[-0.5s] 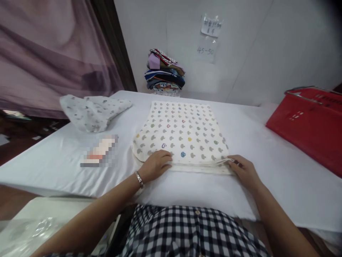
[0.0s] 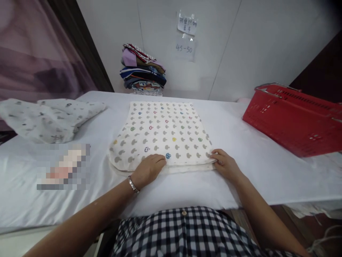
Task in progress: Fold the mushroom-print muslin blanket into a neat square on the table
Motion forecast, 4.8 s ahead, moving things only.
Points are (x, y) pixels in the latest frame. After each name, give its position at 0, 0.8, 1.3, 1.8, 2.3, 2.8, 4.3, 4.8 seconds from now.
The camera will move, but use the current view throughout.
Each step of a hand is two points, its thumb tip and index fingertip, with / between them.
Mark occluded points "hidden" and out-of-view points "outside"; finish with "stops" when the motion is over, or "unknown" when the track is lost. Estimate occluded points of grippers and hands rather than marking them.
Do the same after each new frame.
left hand: (163, 165)/(167, 165) (166, 165)/(167, 167) (170, 170)/(173, 170) (167, 173)/(170, 173) (171, 168)/(170, 167) (168, 164)/(170, 163) (173, 169)/(174, 166) (172, 168)/(173, 167)
right hand: (217, 162)/(209, 157) (215, 159)/(211, 157) (224, 165)/(218, 163) (220, 170)/(214, 166) (221, 162)/(215, 161) (221, 163)/(216, 161) (227, 166)/(223, 154) (226, 169)/(221, 157)

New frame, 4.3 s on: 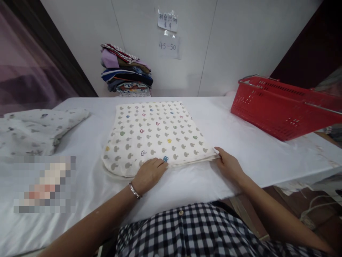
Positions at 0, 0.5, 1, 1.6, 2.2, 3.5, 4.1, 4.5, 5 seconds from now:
left hand: (166, 169)/(167, 166) (166, 168)/(167, 167) (164, 166)/(167, 165) (163, 167)/(169, 164) (180, 165)/(178, 164) (179, 164)/(178, 165) (176, 166)/(182, 167) (180, 170)/(182, 169) (180, 166)/(180, 166)
right hand: (219, 159)/(214, 148) (218, 161)/(213, 150) (212, 153)/(214, 157) (213, 156)/(215, 158) (214, 154)/(215, 153) (206, 160)/(201, 158) (207, 162)/(201, 161) (206, 165)/(202, 166) (204, 167)/(202, 164)

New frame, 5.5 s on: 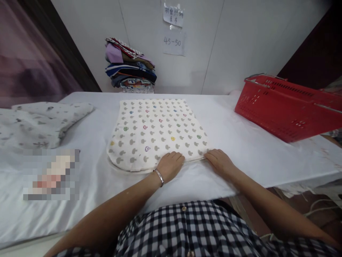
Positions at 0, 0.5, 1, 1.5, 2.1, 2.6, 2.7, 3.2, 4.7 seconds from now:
mushroom-print muslin blanket: (157, 132) (158, 131) (157, 132) (157, 132) (155, 133) (154, 126) (156, 125) (157, 132) (158, 137)
left hand: (183, 164)/(183, 161) (179, 161)/(180, 162) (176, 161)/(181, 158) (177, 164)/(181, 161) (182, 165)/(180, 161) (172, 148)/(175, 149) (172, 147)/(175, 149) (174, 167)/(178, 168) unknown
right hand: (210, 159)/(204, 157) (207, 160)/(202, 158) (206, 162)/(201, 159) (206, 161)/(201, 158) (212, 155)/(203, 153) (213, 144)/(206, 142) (215, 140)/(207, 137) (213, 158)/(208, 159) (176, 111)/(181, 107)

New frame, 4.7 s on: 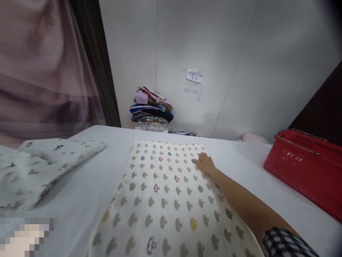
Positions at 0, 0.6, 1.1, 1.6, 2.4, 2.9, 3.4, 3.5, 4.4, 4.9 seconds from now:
mushroom-print muslin blanket: (168, 193) (170, 192) (173, 201) (179, 206) (176, 235) (182, 221) (172, 207) (170, 205) (172, 208) (171, 211)
right hand: (194, 159)/(199, 153) (197, 159)/(200, 153) (205, 205)/(204, 185) (199, 250)/(192, 218) outside/(139, 255) outside/(178, 245) (271, 233)/(264, 228) (272, 244)/(270, 252) outside outside

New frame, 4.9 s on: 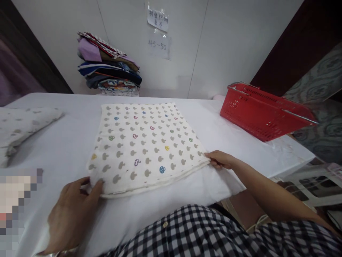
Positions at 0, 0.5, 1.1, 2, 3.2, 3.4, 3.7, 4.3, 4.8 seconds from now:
left hand: (103, 179)/(91, 179) (102, 181)/(90, 179) (157, 187)/(158, 181) (158, 183)/(160, 183) (165, 193)/(160, 191) (163, 189)/(160, 190) (160, 183)/(159, 182) (158, 179)/(160, 177) (159, 187)/(163, 185)
right hand: (204, 153)/(213, 160) (207, 161)/(216, 163) (204, 168)/(199, 166) (205, 168)/(198, 166) (205, 175)/(200, 173) (205, 173)/(199, 172) (207, 169)/(201, 165) (206, 165)/(200, 163) (203, 173)/(199, 172)

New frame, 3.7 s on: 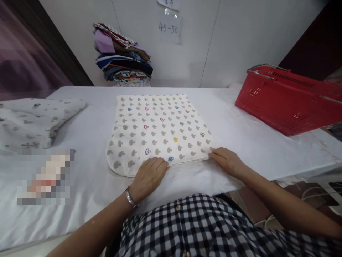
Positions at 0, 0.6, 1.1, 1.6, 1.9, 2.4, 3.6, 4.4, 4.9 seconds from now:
left hand: (167, 168)/(166, 168) (165, 166)/(167, 163) (166, 172)/(170, 171) (165, 173)/(169, 171) (160, 167)/(167, 163) (160, 161)/(163, 161) (162, 179)/(166, 178) unknown
right hand: (215, 160)/(208, 156) (213, 156)/(208, 153) (210, 163)/(206, 162) (210, 163)/(205, 161) (211, 163)/(205, 159) (217, 148)/(208, 146) (186, 147)/(182, 135) (180, 118)/(183, 111) (176, 105)/(180, 100)

